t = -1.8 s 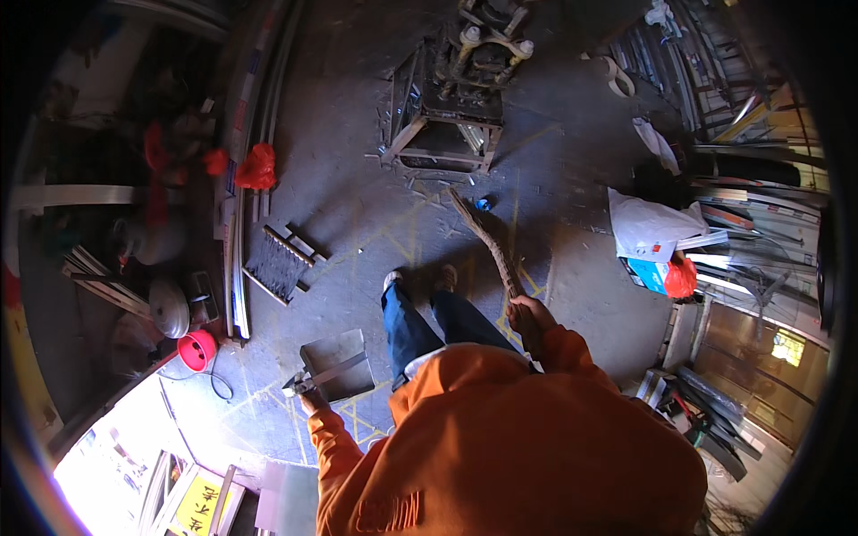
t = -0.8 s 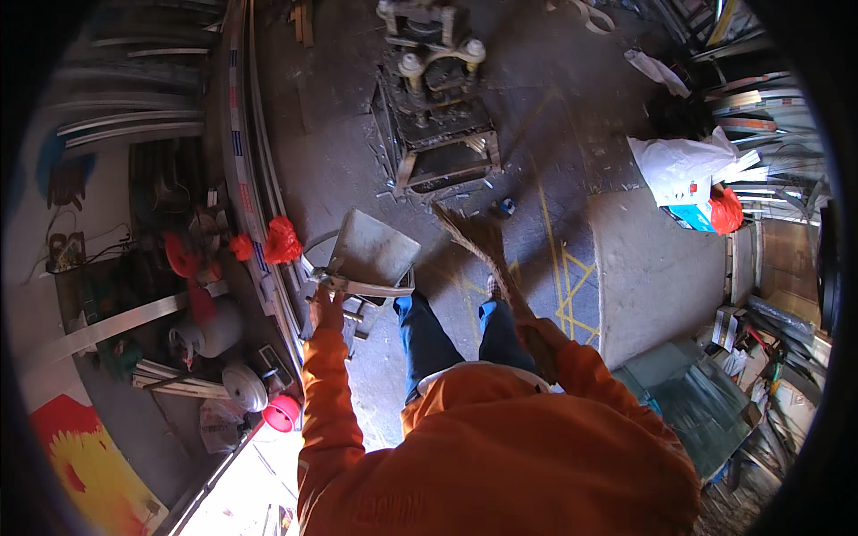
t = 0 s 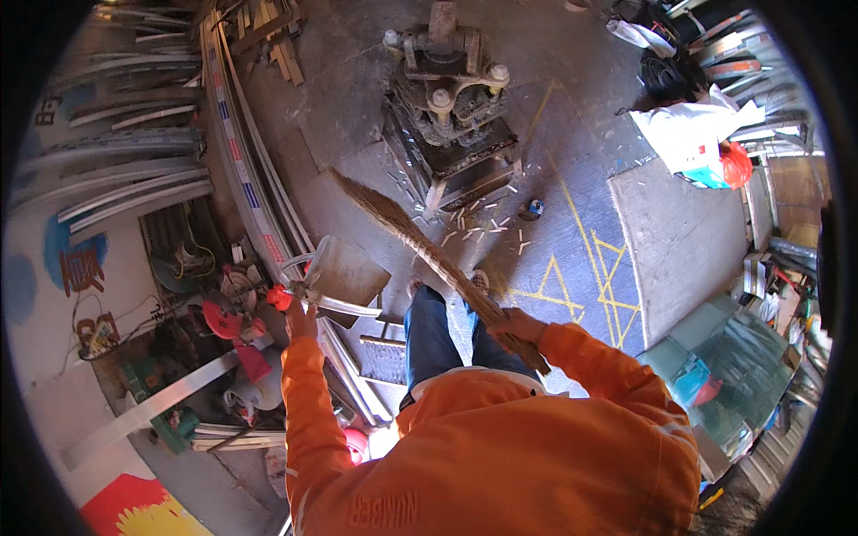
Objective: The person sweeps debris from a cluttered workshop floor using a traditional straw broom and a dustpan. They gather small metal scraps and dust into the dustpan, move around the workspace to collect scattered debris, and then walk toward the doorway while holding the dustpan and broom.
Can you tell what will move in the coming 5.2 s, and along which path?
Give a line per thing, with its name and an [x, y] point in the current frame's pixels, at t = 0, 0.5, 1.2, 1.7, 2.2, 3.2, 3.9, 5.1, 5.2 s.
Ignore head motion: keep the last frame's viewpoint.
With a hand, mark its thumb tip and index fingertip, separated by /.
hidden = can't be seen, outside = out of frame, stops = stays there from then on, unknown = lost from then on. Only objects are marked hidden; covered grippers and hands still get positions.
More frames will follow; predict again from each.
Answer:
straw broom: [426, 255] [426, 264] [389, 250] [361, 259] [342, 236] [334, 218] [336, 208] [331, 209] [339, 217]
metal dustpan with handle: [342, 279] [321, 237] [320, 157] [344, 154] [352, 160] [347, 156] stops
left hand: [314, 304]/[299, 288] [289, 251]/[281, 234] [290, 154]/[290, 145] [320, 151]/[322, 143] [323, 163]/[325, 154] [323, 166]/[322, 159] [321, 162]/[324, 152] [313, 157]/[321, 147] [311, 156]/[319, 147]
right hand: [488, 331]/[491, 331] [441, 324]/[445, 339] [369, 300]/[367, 309] [311, 279]/[310, 283] [270, 263]/[279, 269] [275, 248]/[287, 256] [279, 239]/[289, 249] [268, 242]/[276, 251] [272, 244]/[280, 254]

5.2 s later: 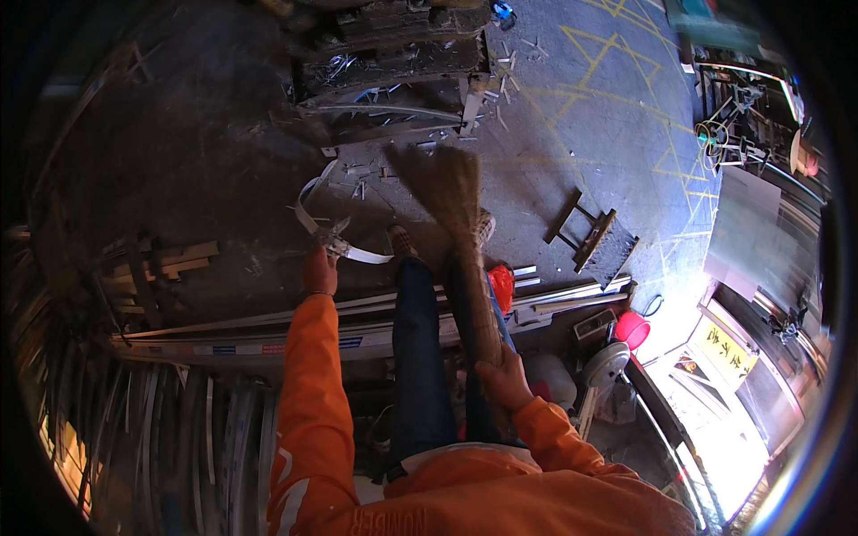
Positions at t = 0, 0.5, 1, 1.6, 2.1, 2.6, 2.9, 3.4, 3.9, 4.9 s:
straw broom: [465, 248] [467, 257] [444, 261] [438, 253] [514, 250] [502, 253] [484, 258] [593, 246] [632, 156] [642, 70]
metal dustpan with handle: [349, 212] [350, 210] [352, 210] [353, 209] [381, 198] [398, 189] [390, 191] [399, 195] [414, 206] [499, 179]
left hand: [334, 258]/[324, 241] [337, 257]/[326, 241] [337, 256]/[328, 247] [338, 256]/[328, 242] [364, 250]/[354, 244] [378, 230]/[371, 220] [375, 233]/[368, 223] [379, 240]/[369, 225] [394, 255]/[375, 248] [506, 242]/[481, 231]
right hand: [477, 363]/[486, 352] [486, 368]/[498, 354] [461, 372]/[475, 360] [459, 359]/[474, 345] [508, 360]/[518, 350] [503, 368]/[517, 353] [493, 364]/[503, 352] [595, 345]/[588, 351] [640, 246]/[638, 244] [684, 150]/[682, 145]

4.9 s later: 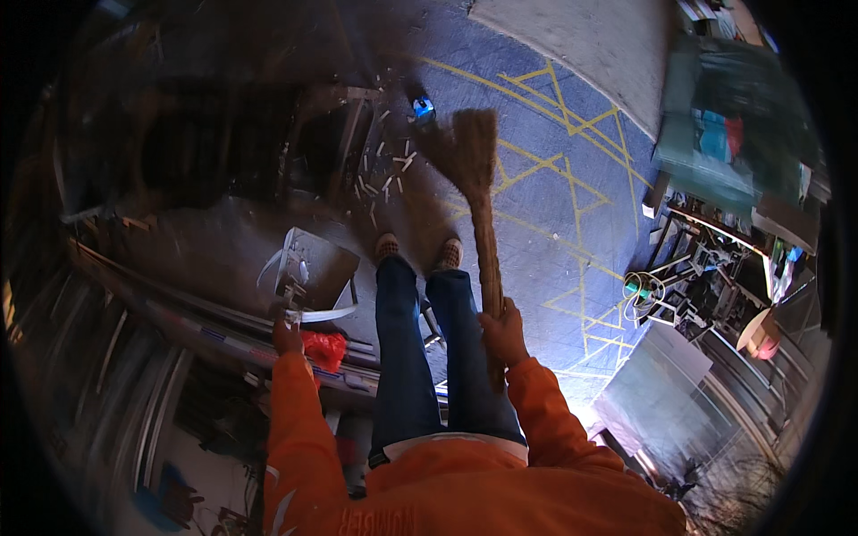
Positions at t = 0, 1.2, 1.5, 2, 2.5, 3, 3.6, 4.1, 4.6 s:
straw broom: [480, 214] [490, 234] [479, 219] [469, 159] [476, 153] [474, 172] [472, 190] [467, 201] [446, 248]
metal dustpan with handle: [315, 273] [363, 261] [368, 259] [365, 260] stops
left hand: [296, 324]/[281, 309] [368, 300]/[356, 295] [371, 299]/[360, 295] [374, 299]/[362, 295] [374, 298]/[363, 295] [373, 298]/[363, 295] [372, 297]/[362, 295] [371, 299]/[360, 298] [364, 295]/[356, 294]
right hand: [481, 316]/[491, 308] [518, 336]/[524, 325] [508, 302]/[516, 294] [505, 250]/[515, 239] [529, 248]/[537, 234] [529, 267]/[534, 251] [521, 287]/[528, 274] [531, 288]/[535, 272] [505, 322]/[513, 306]

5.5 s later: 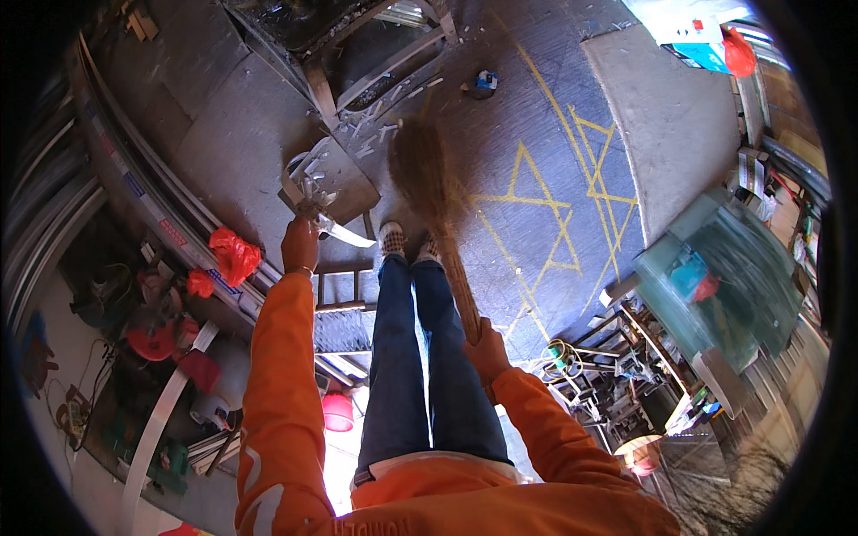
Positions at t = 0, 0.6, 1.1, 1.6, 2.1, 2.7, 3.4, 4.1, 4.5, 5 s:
straw broom: [441, 230] [485, 220] [466, 239] [458, 249] [445, 248] [468, 190] [433, 210] [402, 239] [423, 240] [447, 238]
right hand: [466, 340]/[478, 328] [481, 338]/[493, 324] [471, 365]/[483, 350] [463, 371]/[472, 358] [457, 354]/[468, 338] [458, 290]/[471, 282] [438, 316]/[451, 304] [432, 341]/[446, 322] [440, 363]/[454, 347] [456, 357]/[475, 339]

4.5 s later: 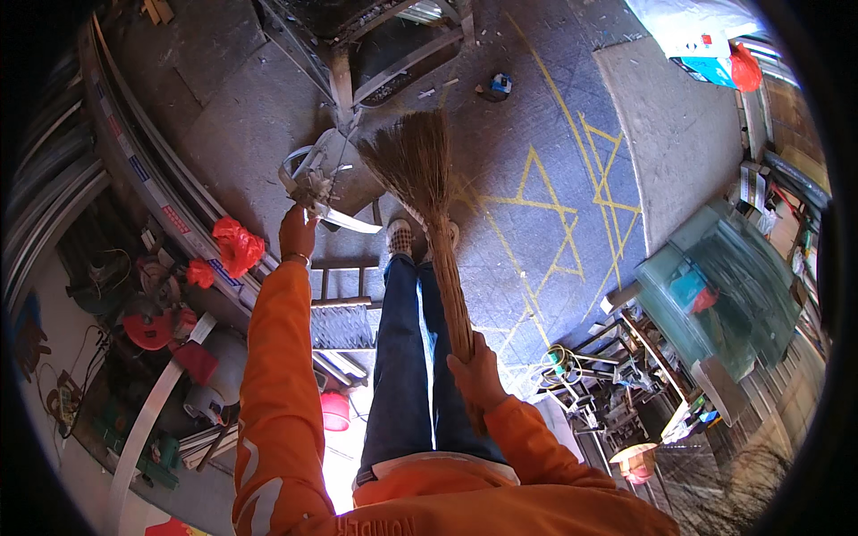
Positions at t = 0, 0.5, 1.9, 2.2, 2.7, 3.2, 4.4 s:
straw broom: [437, 234] [461, 234] [514, 245] [469, 218] [413, 235] [398, 241] [377, 235]
metal dustpan with handle: [332, 178] [333, 180] [307, 216] [312, 194] [305, 178] stops
left hand: [316, 218]/[306, 207] [312, 223]/[302, 211] [272, 280]/[257, 257] [276, 235]/[262, 212] [280, 209]/[271, 192] [278, 203]/[268, 189] [273, 202]/[265, 185]
right hand: [450, 359]/[463, 344] [466, 354]/[485, 337] [519, 377]/[535, 358] [459, 334]/[469, 322] [428, 353]/[441, 338] [423, 355]/[435, 341] [400, 347]/[411, 332]

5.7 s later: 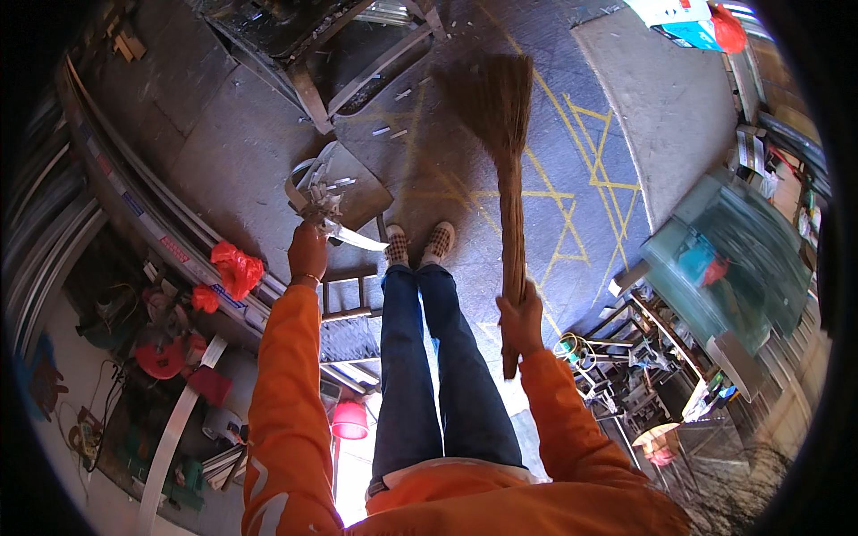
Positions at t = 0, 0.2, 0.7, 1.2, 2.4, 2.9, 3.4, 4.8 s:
straw broom: [508, 174] [505, 165] [501, 175] [488, 221] [499, 226] [482, 233] [494, 243] [571, 178]
metal dustpan with handle: [342, 192] [345, 190] [344, 190] [342, 191] [379, 175] [376, 179] [378, 180] [451, 153]
left hand: [323, 235]/[313, 227] [327, 234]/[317, 225] [327, 233]/[318, 227] [323, 234]/[315, 229] [369, 209]/[367, 203] [371, 208]/[368, 203] [367, 212]/[363, 208] [429, 191]/[424, 182]
right hand: [500, 299]/[511, 285] [512, 272]/[524, 259] [508, 291]/[519, 278] [501, 349]/[511, 330] [495, 345]/[506, 329] [481, 347]/[495, 331] [500, 373]/[510, 357] [608, 289]/[610, 273]

